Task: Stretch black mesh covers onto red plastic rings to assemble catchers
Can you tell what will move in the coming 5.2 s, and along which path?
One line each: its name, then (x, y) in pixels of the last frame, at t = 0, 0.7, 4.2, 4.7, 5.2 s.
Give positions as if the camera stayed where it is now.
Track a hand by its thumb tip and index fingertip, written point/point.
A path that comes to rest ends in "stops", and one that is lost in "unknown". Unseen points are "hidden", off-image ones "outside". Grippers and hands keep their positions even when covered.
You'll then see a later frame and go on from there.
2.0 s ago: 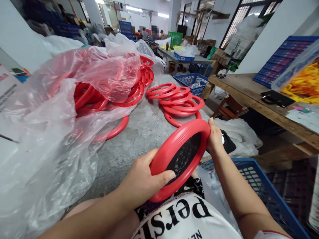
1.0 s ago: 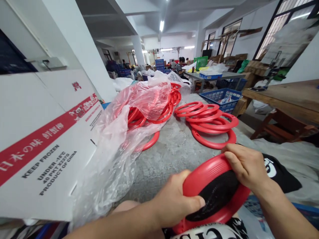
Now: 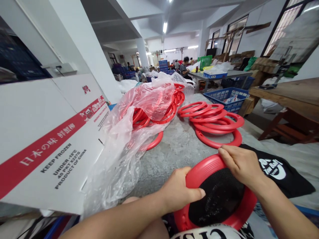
red catcher with black mesh: (216, 197) (215, 197) (149, 129) (149, 121) (132, 152)
left hand: (205, 195)/(200, 182) (204, 194)/(199, 182) (125, 137)/(122, 140) (130, 135)/(128, 138) (145, 145)/(140, 143)

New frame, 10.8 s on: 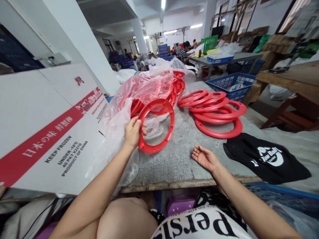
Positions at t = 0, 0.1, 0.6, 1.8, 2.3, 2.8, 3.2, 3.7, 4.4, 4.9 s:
red plastic ring: (156, 125) (160, 130) (170, 147) (181, 151) (163, 134) (155, 134) (146, 135) stops
red plastic ring: (192, 97) (192, 97) (192, 97) (192, 97) (192, 97) (192, 97) (191, 97) (191, 97) (206, 77) (192, 165)
left hand: (141, 121)/(145, 120) (138, 123)/(142, 126) (154, 146)/(154, 150) (163, 144)/(161, 140) (153, 136)/(152, 135) unknown
right hand: (198, 148)/(196, 147) (198, 148)/(196, 147) (204, 146)/(202, 146) (199, 166)/(196, 160) (187, 142)/(186, 139) (193, 109)/(192, 108) (196, 100)/(195, 98) (196, 99)/(195, 98) (223, 84)/(222, 84) (216, 164)/(213, 164)

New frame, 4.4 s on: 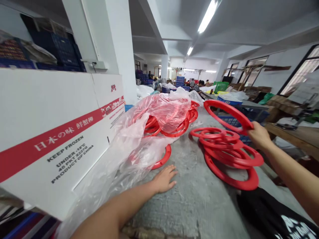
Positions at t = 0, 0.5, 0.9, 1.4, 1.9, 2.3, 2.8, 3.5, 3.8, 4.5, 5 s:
red plastic ring: (228, 117) (203, 216) (198, 203) (199, 203) (194, 191) stops
black mesh cover with white logo: (284, 220) (284, 220) (284, 220) (284, 220) (284, 220) (284, 220) (284, 220) (298, 238) (295, 226) (225, 194) outside
left hand: (175, 185)/(178, 174) (173, 181)/(176, 168) (168, 171)/(172, 164) (170, 176)/(172, 170) (161, 169)/(166, 167) (156, 171)/(162, 166) (167, 170)/(163, 163) (183, 191)/(183, 183) (182, 192)/(181, 180) (193, 165)/(202, 194) (199, 203)/(197, 202)
right hand: (244, 128)/(243, 128) (234, 227)/(227, 223) (232, 213)/(229, 207) (232, 217)/(229, 209) (235, 214)/(235, 205) (236, 215)/(234, 209) (243, 217)/(235, 209) (284, 224)/(295, 225) (303, 204)/(306, 213) (245, 191)/(240, 192) (209, 230)/(202, 226)

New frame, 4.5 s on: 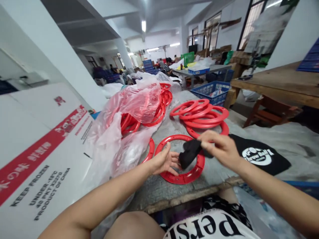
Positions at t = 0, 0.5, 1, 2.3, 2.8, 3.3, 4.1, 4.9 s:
black mesh cover with white logo: (191, 153) (185, 195) (183, 188) (177, 174) (181, 161) (186, 179) (188, 181) (186, 166)
left hand: (171, 142)/(185, 160) (182, 167)/(183, 167) (184, 176)/(186, 175) (174, 161)/(171, 167) (170, 160)/(172, 163) (182, 184)/(176, 184) (177, 165)/(177, 165) (178, 161)/(179, 158)
right hand: (201, 144)/(200, 146) (186, 182)/(183, 182) (184, 180)/(174, 178) (181, 168)/(178, 156) (187, 156)/(188, 157) (196, 189)/(195, 189) (183, 160)/(181, 161) (180, 151)/(180, 150)

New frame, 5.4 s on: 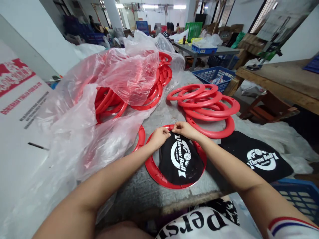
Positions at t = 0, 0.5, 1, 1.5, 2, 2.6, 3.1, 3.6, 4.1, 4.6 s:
black mesh cover with white logo: (180, 157) (173, 149) (173, 148) (172, 148) (171, 144) (170, 141) (173, 144) stops
left hand: (170, 135)/(170, 135) (164, 127)/(164, 130) (163, 127)/(163, 130) (163, 128)/(163, 129) (161, 124)/(161, 124) (173, 163)/(171, 165) (173, 163)/(170, 158) (177, 159)/(178, 160) (178, 160)/(177, 161) (176, 171)/(177, 173)
right hand: (171, 130)/(175, 132) (169, 127)/(172, 129) (171, 126)/(171, 128) (171, 126)/(171, 127) (178, 144)/(176, 143) (183, 155)/(183, 156) (181, 159)/(181, 162) (185, 158)/(186, 160) (181, 162)/(182, 161) (183, 171)/(183, 173)

